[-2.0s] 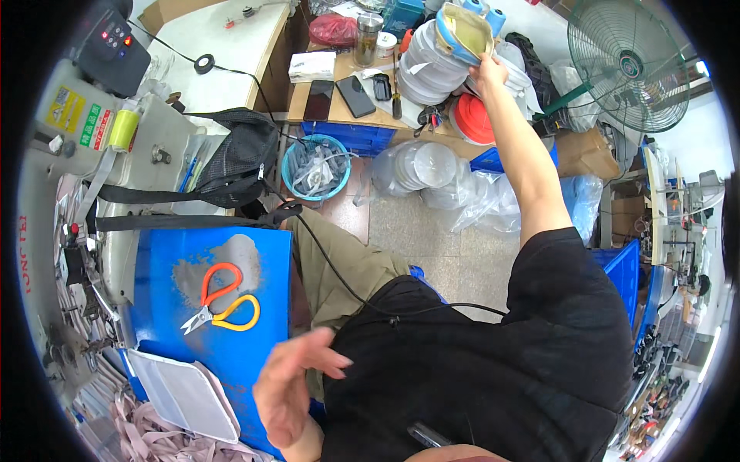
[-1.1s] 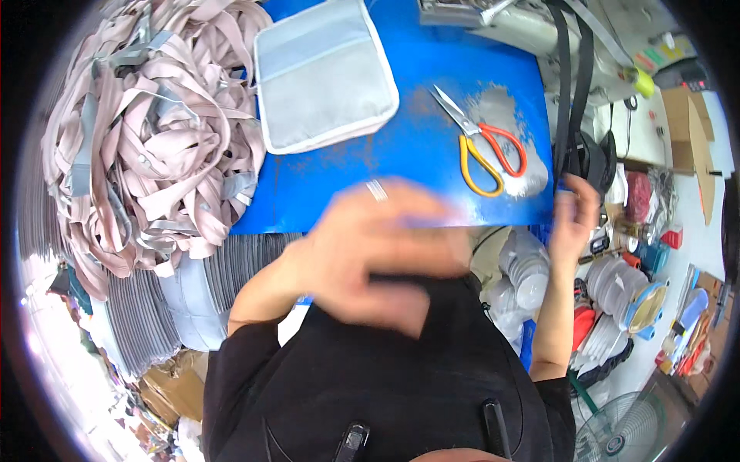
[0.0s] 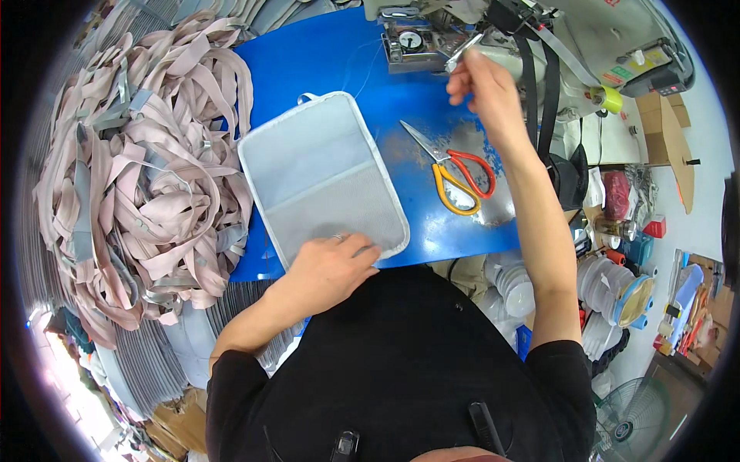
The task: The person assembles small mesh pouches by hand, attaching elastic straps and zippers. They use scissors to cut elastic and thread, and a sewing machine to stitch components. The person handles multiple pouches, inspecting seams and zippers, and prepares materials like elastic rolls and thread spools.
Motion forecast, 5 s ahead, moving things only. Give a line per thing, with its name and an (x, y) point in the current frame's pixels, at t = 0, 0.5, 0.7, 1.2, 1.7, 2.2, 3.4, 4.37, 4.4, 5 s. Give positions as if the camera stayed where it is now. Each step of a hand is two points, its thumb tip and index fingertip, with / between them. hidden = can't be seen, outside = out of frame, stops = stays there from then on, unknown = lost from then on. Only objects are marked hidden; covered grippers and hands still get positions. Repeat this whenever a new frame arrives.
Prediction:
grey mesh pouch with pink back: (321, 182) (326, 182) (329, 189) (329, 189) (329, 189) (329, 189) (315, 188) (325, 143) (327, 137) (331, 121)
short strip of grey binding tape: (565, 55) (567, 62) (572, 66) (565, 55) (573, 73) (549, 163) (545, 219) hidden hidden hidden
left hand: (370, 270)/(377, 253) (384, 231)/(389, 216) (384, 222)/(387, 210) (362, 212)/(367, 197) (355, 182)/(361, 169) (339, 173)/(343, 162) (272, 209)/(251, 181) (241, 152)/(222, 122) (241, 141)/(224, 111) (243, 117)/(232, 88)
right hand: (475, 53)/(454, 76) (433, 46)/(416, 73) (428, 45)/(408, 71) (537, 73)/(551, 67) (527, 62)/(541, 65) (539, 250)/(531, 254) (543, 228)/(548, 233) (401, 90)/(387, 90) (403, 83)/(389, 83) (407, 79)/(396, 74)

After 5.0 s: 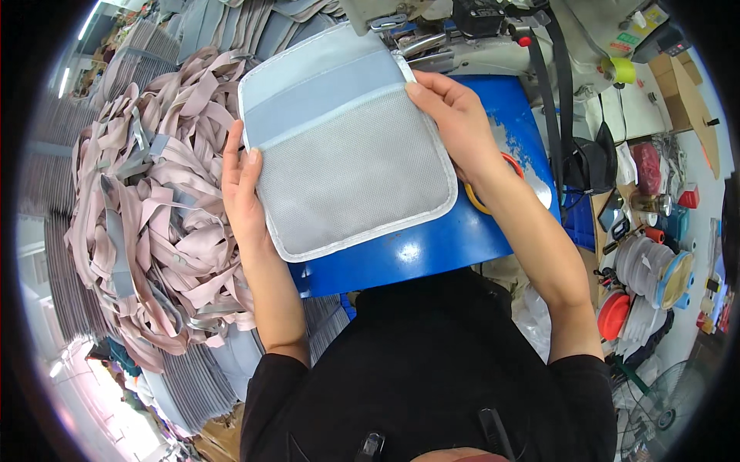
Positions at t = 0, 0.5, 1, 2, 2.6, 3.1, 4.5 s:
grey mesh pouch with pink back: (345, 141) (343, 139) (339, 129) (335, 116) (322, 82) (325, 66) (304, 136)
scissors with red and yellow handles: (483, 191) (483, 191) (483, 191) (483, 191) (483, 191) (483, 191) (410, 142)
left hand: (258, 151)/(243, 124) (263, 161)/(241, 130) (258, 137)/(240, 111) (262, 139)/(240, 112) (258, 96)/(240, 78) (266, 83)/(269, 70) (282, 177)/(270, 165)

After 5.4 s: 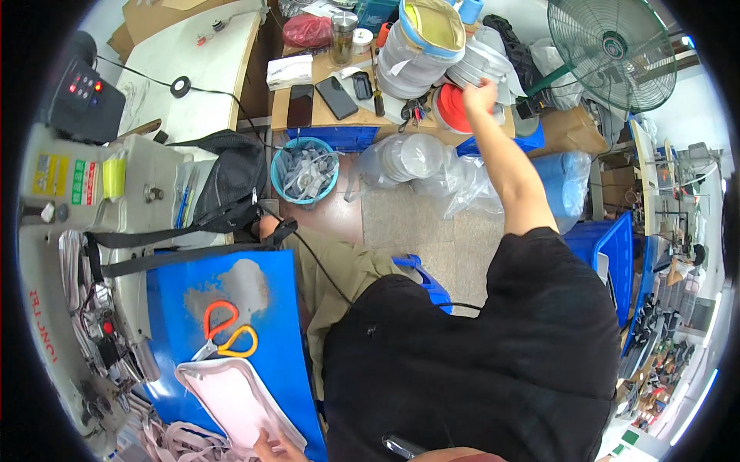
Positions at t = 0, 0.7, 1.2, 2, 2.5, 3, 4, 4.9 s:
large roll of grey binding tape: (486, 55) (491, 63) (544, 30) (189, 292) (179, 326) (213, 368) (210, 403) (207, 404)
black-handled screwdriver: hidden hidden hidden hidden (130, 29) (144, 293) outside outside
left hand: (280, 433)/(264, 430) (249, 405)/(240, 404) (242, 407)/(228, 409) (218, 358)/(207, 315) (199, 355)/(193, 314) (215, 380)/(209, 344) (218, 412)/(203, 378) (216, 412)/(198, 379)
right hand: (470, 85)/(482, 80) (502, 61)/(506, 68) (564, 41)/(571, 42) outside (180, 7)/(166, 0) (155, 253)/(137, 245) (225, 408)/(178, 445) (221, 401)/(162, 428)

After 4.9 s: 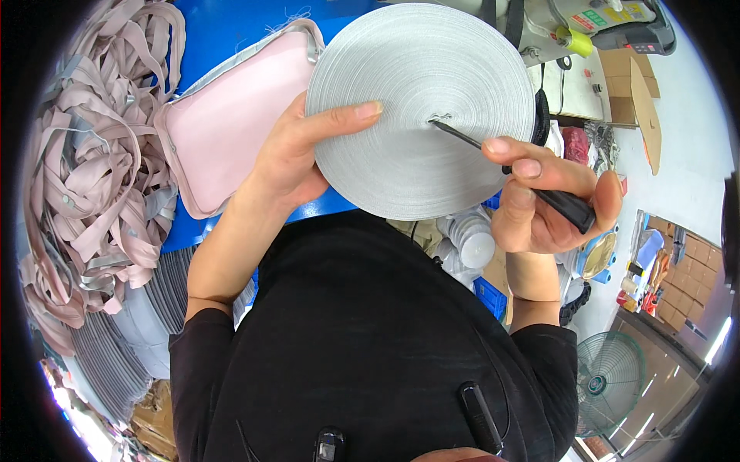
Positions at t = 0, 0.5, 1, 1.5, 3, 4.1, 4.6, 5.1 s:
large roll of grey binding tape: (421, 112) (420, 111) (419, 110) (425, 88) (673, 133) (652, 116) (652, 120) (651, 127)
black-handled screwdriver: (526, 179) (526, 173) (520, 166) (482, 125) (677, 145) (672, 131) stops
left hand: (374, 111)/(391, 80) (370, 112)/(387, 79) (374, 111)/(387, 77) (401, 120)/(404, 83) (350, 122)/(357, 83) (353, 122)/(353, 84) (356, 120)/(357, 83) (354, 119)/(359, 82)
right hand: (510, 181)/(622, 169) (511, 177)/(623, 158) (504, 164)/(596, 134) (458, 123)/(488, 112) (664, 140)/(675, 141) (642, 116)/(659, 124) (646, 120)/(661, 127) (661, 129)/(670, 127)

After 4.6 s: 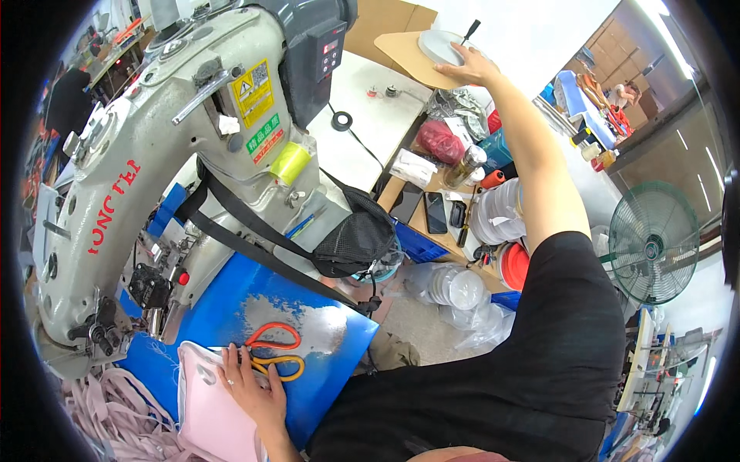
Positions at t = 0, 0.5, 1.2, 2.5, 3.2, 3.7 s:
scissors with red and yellow handles: (262, 353) (262, 353) (262, 353) (270, 355) (377, 372) (369, 367)
large roll of grey binding tape: (449, 49) (455, 55) (450, 53) (460, 61) stops
left hand: (268, 370)/(244, 351) (267, 369)/(244, 349) (266, 371)/(243, 353) (308, 305)/(317, 277) (325, 351)/(330, 311) (305, 358)/(299, 313)
right hand: (443, 62)/(459, 42) (462, 44)/(464, 30) (443, 69)/(461, 76) (297, 356)/(273, 336) (394, 405)/(361, 367) (378, 400)/(361, 367)

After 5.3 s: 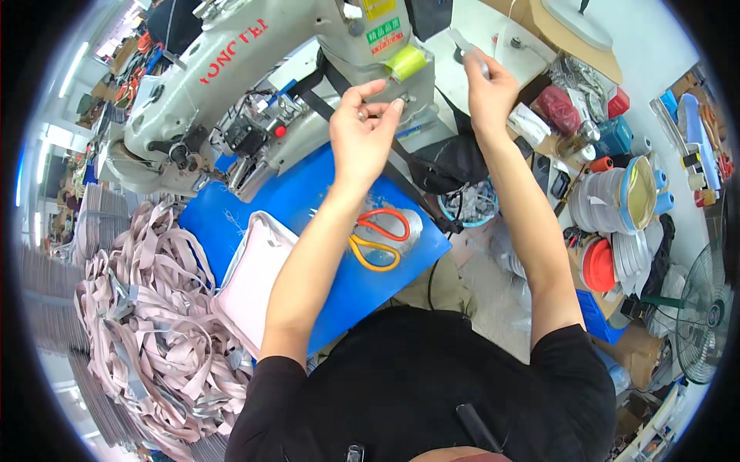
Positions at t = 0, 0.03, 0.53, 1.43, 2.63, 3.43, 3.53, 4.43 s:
left hand: (399, 109)/(386, 91) (399, 101)/(385, 84) (408, 93)/(405, 87) (382, 82)/(381, 84) (283, 180)/(280, 176) (282, 226)/(280, 223) stops
right hand: (459, 68)/(456, 63) (462, 54)/(460, 48) (437, 92)/(409, 82) (423, 107)/(401, 83) (303, 145)/(301, 138) (296, 123)/(299, 115) (295, 123)/(298, 114) (288, 113)/(297, 88)

